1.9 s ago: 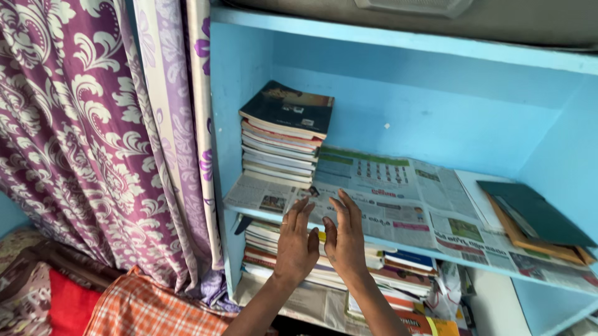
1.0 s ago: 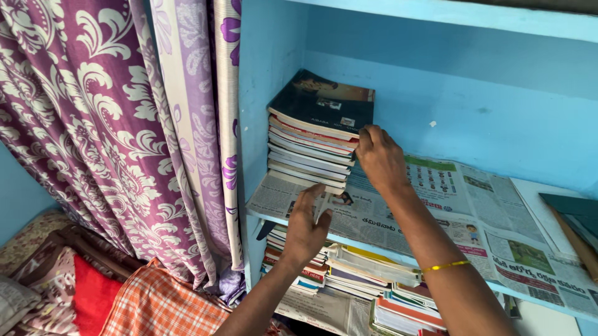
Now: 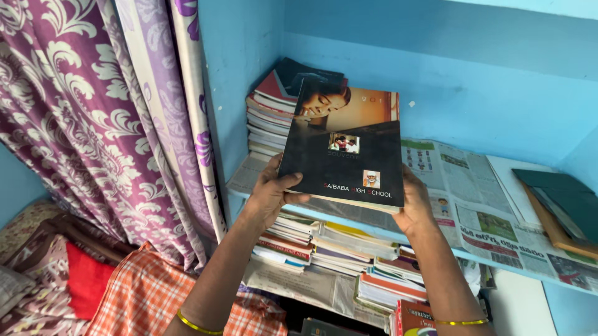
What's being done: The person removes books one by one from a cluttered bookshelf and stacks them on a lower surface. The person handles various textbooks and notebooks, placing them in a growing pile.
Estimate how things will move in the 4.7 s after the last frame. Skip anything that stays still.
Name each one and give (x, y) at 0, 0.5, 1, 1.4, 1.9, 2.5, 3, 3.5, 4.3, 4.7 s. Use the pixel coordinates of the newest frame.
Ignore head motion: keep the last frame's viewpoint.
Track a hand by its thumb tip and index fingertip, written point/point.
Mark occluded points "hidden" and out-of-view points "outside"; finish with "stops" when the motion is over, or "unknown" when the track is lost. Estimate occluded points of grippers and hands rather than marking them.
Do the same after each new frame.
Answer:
black and orange school notebook: (345, 143) (393, 189) outside outside outside outside outside outside outside outside
left hand: (300, 175)/(297, 154) (314, 232)/(308, 204) outside/(346, 279) (253, 311)/(298, 280) (276, 327)/(280, 318) outside outside outside outside/(297, 335) outside/(285, 318)
right hand: (391, 170)/(385, 163) (417, 226)/(426, 203) (471, 315)/(476, 315) (414, 308)/(424, 303) outside outside outside outside outside/(327, 332) outside/(314, 316)

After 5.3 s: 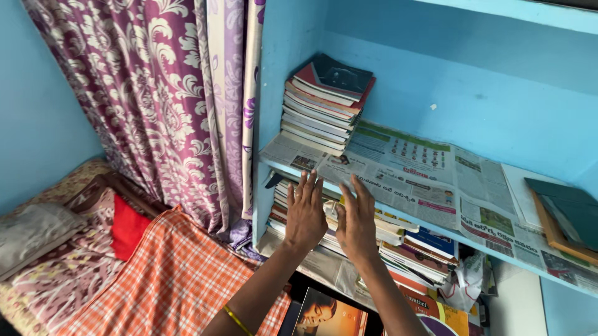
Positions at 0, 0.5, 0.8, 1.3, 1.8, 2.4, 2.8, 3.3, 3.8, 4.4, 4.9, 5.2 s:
black and red robot notebook: (333, 77) (333, 77) (331, 79) (340, 90) (362, 138) (366, 205) (355, 280) (352, 320) (348, 306) (340, 259) stops
left hand: (321, 207)/(318, 178) (328, 177)/(319, 181) (329, 174)/(319, 178) (319, 157)/(312, 174) (335, 165)/(335, 146) (326, 226)/(328, 213) (309, 274)/(312, 270) (308, 321)/(307, 317) (305, 329)/(302, 313) (322, 283)/(315, 257) (324, 220)/(323, 192) (329, 176)/(329, 148)
right hand: (337, 207)/(342, 184) (368, 110)/(368, 99) (361, 109)/(361, 98) (365, 119)/(366, 113) (416, 168)/(416, 164) (391, 229)/(392, 221) (374, 297)/(374, 291) outside/(367, 331) outside/(371, 325) (337, 292)/(346, 269) (344, 226)/(341, 205) (345, 177)/(345, 157)

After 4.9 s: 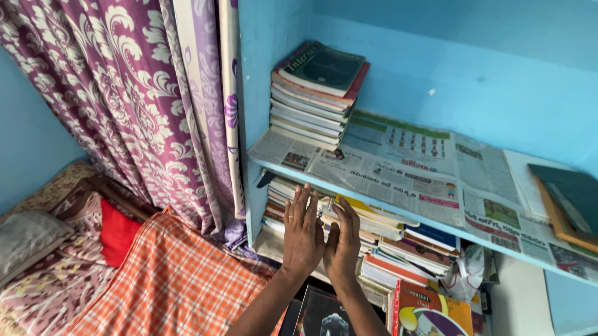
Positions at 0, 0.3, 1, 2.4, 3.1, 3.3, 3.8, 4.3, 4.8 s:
dark green English textbook: (323, 68) (323, 68) (318, 63) (356, 200) (342, 308) (338, 324) (332, 327) (333, 319) (333, 319)
left hand: (317, 221)/(314, 191) (320, 173)/(318, 142) (280, 73)/(274, 59) (330, 216)/(323, 196) (315, 297)/(320, 296) (316, 306)/(322, 303) (313, 314)/(309, 303) (327, 310)/(328, 283) (338, 262)/(344, 232)
right hand: (338, 226)/(334, 205) (338, 174)/(337, 152) (330, 88)/(339, 82) (384, 228)/(385, 212) (361, 318)/(365, 305) (356, 325)/(357, 318) (354, 324)/(364, 314) (345, 312)/(351, 287) (341, 263)/(346, 241)

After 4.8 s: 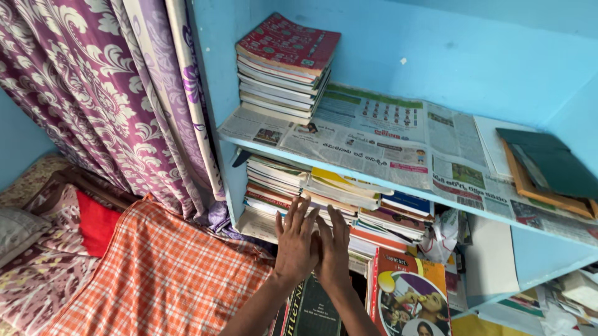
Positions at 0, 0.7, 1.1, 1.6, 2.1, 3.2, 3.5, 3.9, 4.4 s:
red B2B Copier covered book: (289, 44) (289, 44) (276, 33) (312, 58) (329, 93) (351, 189) (347, 209) (334, 258) (317, 298)
left hand: (313, 237)/(316, 207) (287, 132)/(287, 105) (280, 122)/(279, 102) (257, 93)/(275, 100) (294, 116)/(295, 105) (307, 216)/(303, 204) (302, 246)/(297, 229) (290, 296)/(284, 279) (284, 325)/(278, 312)
right hand: (315, 238)/(318, 215) (312, 107)/(305, 95) (314, 60)/(316, 76) (361, 73)/(353, 75) (376, 126)/(365, 137) (385, 220)/(386, 208) (377, 250)/(380, 236) (361, 300)/(366, 286) (344, 324)/(345, 317)

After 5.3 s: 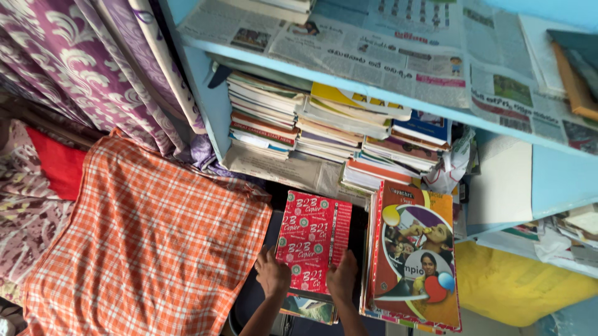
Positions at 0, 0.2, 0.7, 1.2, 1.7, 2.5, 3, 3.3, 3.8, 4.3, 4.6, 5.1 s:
red B2B Copier covered book: (313, 242) (316, 227) (316, 227) (316, 227) (316, 227) (316, 227) (316, 227) (316, 227) (316, 227) (316, 227) (316, 227) hidden
orange physics textbook: outside outside outside outside outside outside outside (340, 15) (344, 93) (331, 165) (312, 222) (314, 253)
left hand: (282, 263)/(274, 245) (298, 244)/(292, 223) (302, 201)/(299, 176) (271, 51)/(281, 7) (263, 8)/outside (268, 11)/outside outside/(270, 2) outside/(275, 3) (292, 127)/(273, 91) (256, 242)/(228, 186) (230, 315)/(215, 250) (262, 291)/(253, 263)
right hand: (332, 262)/(347, 244) (323, 249)/(336, 229) (324, 200)/(334, 171) (334, 55)/(346, 21) outside outside outside (380, 19)/outside (400, 112)/(406, 96) (384, 235)/(391, 203) (351, 302)/(362, 268) (346, 294)/(357, 281)

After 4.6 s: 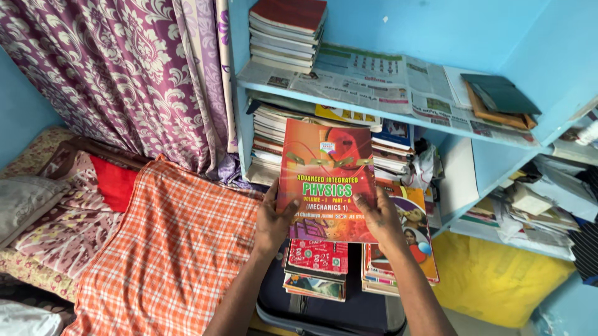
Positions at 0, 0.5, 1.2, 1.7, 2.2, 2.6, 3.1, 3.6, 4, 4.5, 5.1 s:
orange physics textbook: (327, 181) (325, 226) (320, 235) (319, 240) (319, 240) (319, 240) (319, 240) (319, 240) hidden hidden hidden
plain dark red notebook: (289, 12) (289, 12) (289, 12) (289, 12) (289, 12) (289, 12) (289, 12) (289, 12) (289, 12) (288, 14) (302, 28)
left hand: (296, 200)/(282, 178) (297, 233)/(288, 221) (298, 237)/(293, 229) (304, 244)/(302, 224) (315, 239)/(311, 219) (316, 217)/(312, 196) (324, 155)/(318, 129) (314, 92)/(310, 71) (304, 77)/(297, 61) stops
right hand: (355, 196)/(359, 187) (351, 242)/(358, 237) (338, 245)/(345, 239) (329, 244)/(337, 229) (321, 241)/(327, 222) (324, 218)/(325, 194) (330, 154)/(326, 124) (326, 120)/(332, 100) (325, 112)/(328, 99) (317, 37)/(311, 29) (336, 36)/(331, 41)

